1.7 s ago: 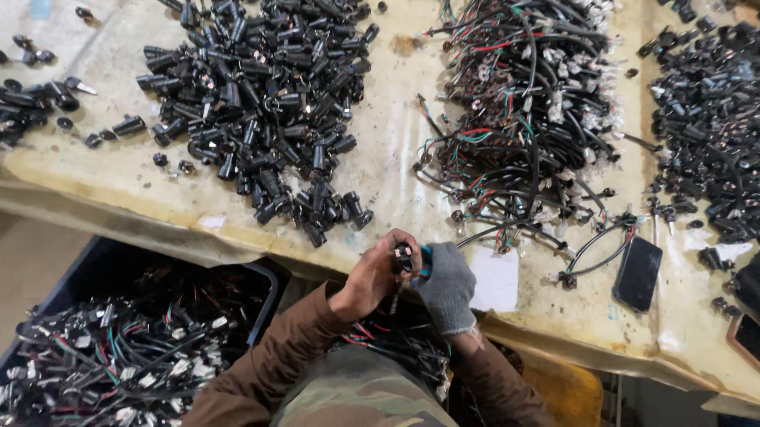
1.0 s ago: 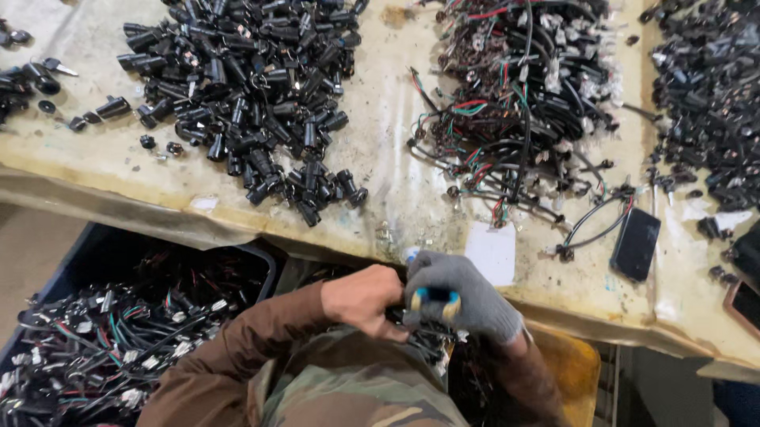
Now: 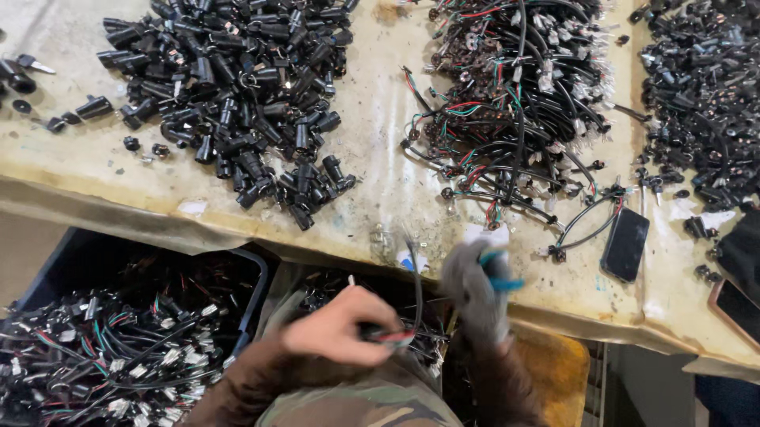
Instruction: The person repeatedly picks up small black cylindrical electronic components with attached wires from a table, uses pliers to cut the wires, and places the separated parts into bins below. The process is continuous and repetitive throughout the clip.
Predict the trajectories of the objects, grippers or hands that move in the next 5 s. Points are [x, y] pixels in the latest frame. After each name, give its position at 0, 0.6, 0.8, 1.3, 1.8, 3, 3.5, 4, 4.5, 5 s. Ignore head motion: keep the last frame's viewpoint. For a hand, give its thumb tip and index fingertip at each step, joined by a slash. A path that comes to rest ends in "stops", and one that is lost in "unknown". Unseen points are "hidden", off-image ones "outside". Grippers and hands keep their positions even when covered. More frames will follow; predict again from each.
blue-handled pliers: [499, 273] [426, 240] [424, 232] [438, 236] [641, 349] [468, 314] [418, 133] [460, 188] [436, 252] [440, 289]
black lock cylinder: [334, 171] [334, 171] [346, 193] [374, 244] [391, 269] [390, 351] hidden hidden hidden hidden
black cable with connector: hidden hidden hidden hidden [607, 218] [430, 252] hidden hidden hidden hidden
black lock cylinder: [327, 122] [327, 122] [327, 122] [327, 122] [327, 122] [327, 122] [327, 122] [352, 136] [377, 149] [398, 263]
black cable with connector: hidden hidden hidden hidden hidden hidden hidden hidden [489, 197] [493, 180]
left hand: [383, 357]/[390, 339] [359, 201]/[353, 184] [348, 155]/[343, 146] [406, 253]/[387, 228] [392, 267]/[399, 265] [413, 354]/[416, 337] [342, 331]/[350, 312] [342, 123]/[339, 113] [369, 148]/[383, 139] [403, 281]/[402, 259]
right hand: [470, 250]/[460, 272] [411, 248]/[426, 232] [419, 251]/[432, 223] [429, 238]/[441, 229] [554, 296]/[580, 299] [447, 325]/[431, 331] [409, 145]/[421, 140] [447, 185]/[444, 186] [433, 257]/[423, 235] [432, 288]/[422, 258]

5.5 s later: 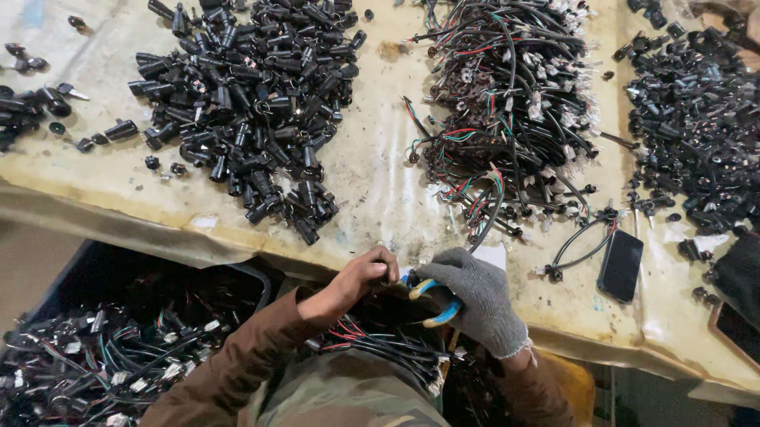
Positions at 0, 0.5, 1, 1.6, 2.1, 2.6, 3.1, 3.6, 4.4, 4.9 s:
blue-handled pliers: [435, 302] [429, 309] [419, 326] [406, 316] [444, 183] [432, 212] [423, 237] [435, 236] [424, 280] [452, 305]
black lock cylinder: [381, 273] [374, 272] [385, 314] [381, 309] hidden hidden hidden hidden hidden hidden
black cable with connector: [492, 216] [474, 231] [429, 231] [449, 255] [390, 336] hidden hidden hidden hidden hidden
black lock cylinder: hidden hidden hidden hidden hidden hidden [386, 226] [390, 277] [386, 292] [388, 306]
black cable with connector: hidden hidden hidden hidden hidden hidden [463, 207] [473, 206] [406, 236] [405, 247]
left hand: [379, 266]/[390, 277] [374, 259]/[382, 268] [384, 334]/[383, 313] [393, 326]/[405, 301] [334, 349]/[368, 322] [323, 188]/[299, 182] [386, 235]/[392, 215] [396, 276]/[401, 277] [394, 308]/[390, 286] [398, 325]/[395, 306]
right hand: [428, 295]/[421, 266] [422, 305]/[416, 278] [419, 335]/[403, 307] [401, 329]/[401, 305] [457, 191]/[459, 179] [418, 221]/[422, 220] [420, 254]/[430, 229] [435, 238]/[442, 231] [401, 281]/[410, 269] [406, 310]/[421, 299]

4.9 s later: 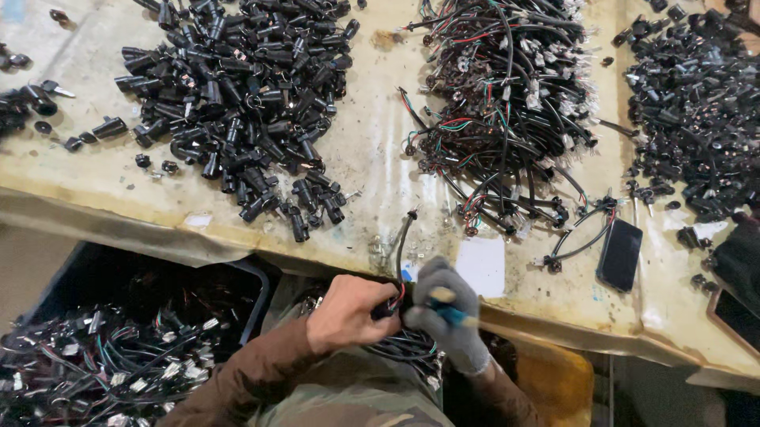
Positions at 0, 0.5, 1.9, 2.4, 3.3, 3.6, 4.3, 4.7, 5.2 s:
blue-handled pliers: [450, 308] [482, 348] [397, 245] [413, 231] [417, 298] [433, 296] [522, 337] [478, 351] [465, 236]
black lock cylinder: [385, 308] [401, 356] hidden hidden hidden hidden hidden hidden hidden
black cable with connector: [401, 249] [426, 277] hidden hidden hidden hidden hidden hidden hidden
black lock cylinder: hidden hidden [330, 175] [389, 248] [384, 308] [391, 305] [404, 350] [397, 360] hidden
black cable with connector: hidden hidden [452, 198] [458, 199] [427, 246] [433, 250] [443, 287] [448, 286] [394, 350]
left hand: [395, 329]/[392, 309] [423, 370]/[426, 347] [322, 183]/[321, 171] [414, 258]/[394, 235] [394, 328]/[395, 305] [399, 323]/[397, 300] [412, 358]/[404, 342] [420, 376]/[424, 353] [345, 367]/[367, 343]
right hand: [403, 315]/[419, 302] [456, 360]/[446, 367] [393, 256]/[395, 230] [414, 238]/[417, 226] [391, 313]/[404, 297] [404, 299]/[412, 290] [525, 355]/[487, 341] [457, 360]/[438, 361] [470, 234]/[467, 225]

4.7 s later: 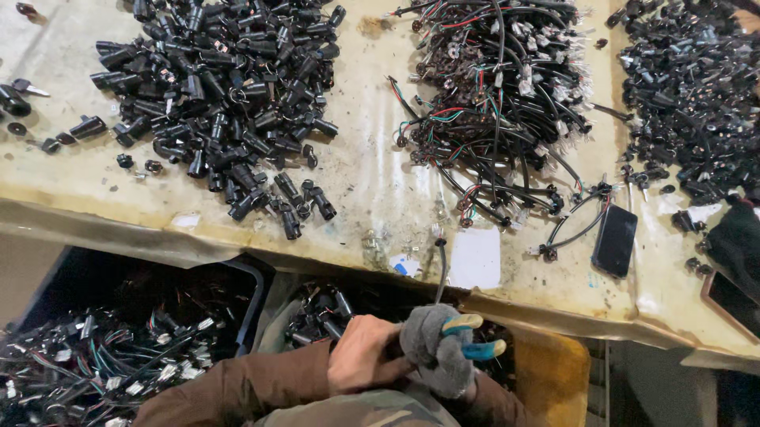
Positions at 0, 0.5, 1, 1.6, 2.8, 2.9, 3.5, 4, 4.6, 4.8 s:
blue-handled pliers: [474, 337] [460, 221] [399, 227] [404, 241] [438, 278] [444, 293] [525, 305] [491, 282] [443, 161] [396, 211]
black cable with connector: [443, 273] [391, 338] hidden hidden hidden hidden hidden hidden hidden hidden
black lock cylinder: [324, 127] [324, 127] [343, 168] [366, 216] [389, 280] [391, 298] [412, 329] [412, 312] [345, 247] [341, 246]
black cable with connector: hidden hidden hidden [456, 226] [375, 240] [380, 242] [394, 268] [383, 262] [404, 256] [380, 271]
black cable with connector: hidden hidden hidden hidden hidden hidden hidden hidden [403, 196] [437, 163]
left hand: [417, 363]/[421, 341] [342, 357]/[363, 332] [319, 134]/[327, 108] [352, 202]/[377, 208] [402, 300]/[398, 276] [407, 318]/[399, 292] [418, 342]/[411, 323] [422, 332]/[414, 309] [351, 283]/[367, 255] [321, 210]/[334, 189]
right hand: [453, 347]/[434, 348] [465, 219]/[461, 209] [389, 233]/[401, 222] [404, 257]/[408, 234] [399, 276]/[415, 266] [402, 292]/[420, 279] [534, 325]/[490, 313] [477, 299]/[453, 297] [419, 162]/[426, 159] [391, 223]/[396, 208]

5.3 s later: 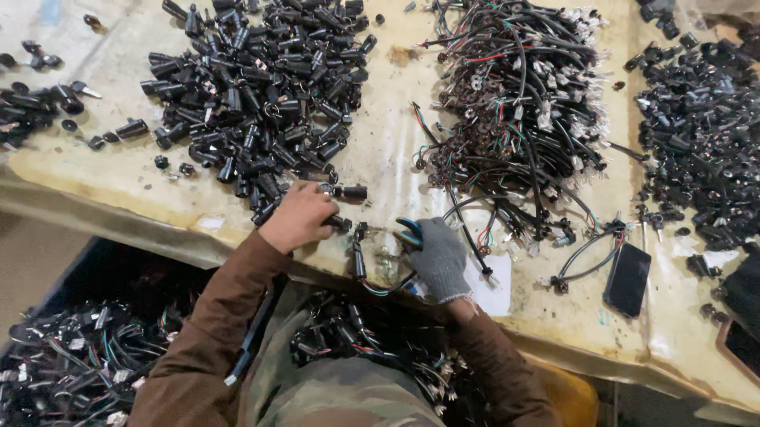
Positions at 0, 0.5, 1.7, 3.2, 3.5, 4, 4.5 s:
blue-handled pliers: [408, 232] [405, 239] [493, 326] [504, 260] [459, 231] [506, 221] [571, 228]
black lock cylinder: [337, 222] [386, 229] [403, 348] hidden hidden hidden hidden
black cable with connector: [463, 204] [461, 205] [406, 263] [410, 381] [417, 358] hidden hidden
left hand: [334, 234]/[334, 214] [387, 235]/[390, 215] [416, 367]/[418, 342] [386, 381]/[413, 373] [372, 376]/[390, 360] [391, 370]/[412, 356] [396, 367]/[409, 357]
right hand: [405, 252]/[416, 231] [405, 248]/[413, 232] [490, 328]/[459, 338] [476, 256]/[490, 251] [455, 244]/[467, 229] [502, 231]/[520, 218] [557, 236]/[581, 237]

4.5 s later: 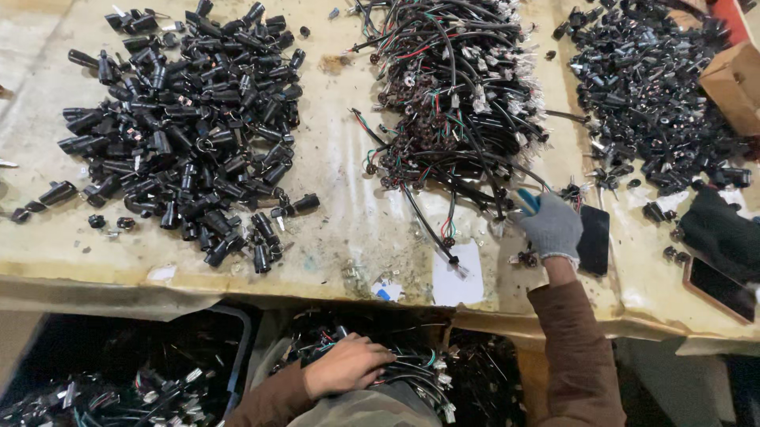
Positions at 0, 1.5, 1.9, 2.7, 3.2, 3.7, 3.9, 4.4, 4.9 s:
blue-handled pliers: [526, 203] [556, 209] [618, 213] [579, 213] [555, 193] [424, 250] [443, 237] [482, 197] [481, 197]
pair of black cables: hidden [535, 247] [590, 202] [515, 229] [497, 202] [407, 246] [426, 233] [520, 194] [524, 194]
left hand: [381, 376]/[393, 362] [380, 369]/[389, 354] [380, 371]/[389, 357] [381, 370]/[389, 355] [381, 370]/[390, 354] [380, 371]/[391, 355] [378, 373]/[389, 351] [468, 140]/[488, 118] [478, 51]/[477, 50]
right hand: [514, 213]/[537, 210] [543, 222]/[563, 222] [585, 200]/[592, 204] [544, 197]/[547, 199] [524, 180]/[523, 183] [441, 253]/[434, 241] [454, 239]/[453, 231] [480, 201]/[486, 187] [480, 197]/[490, 183]

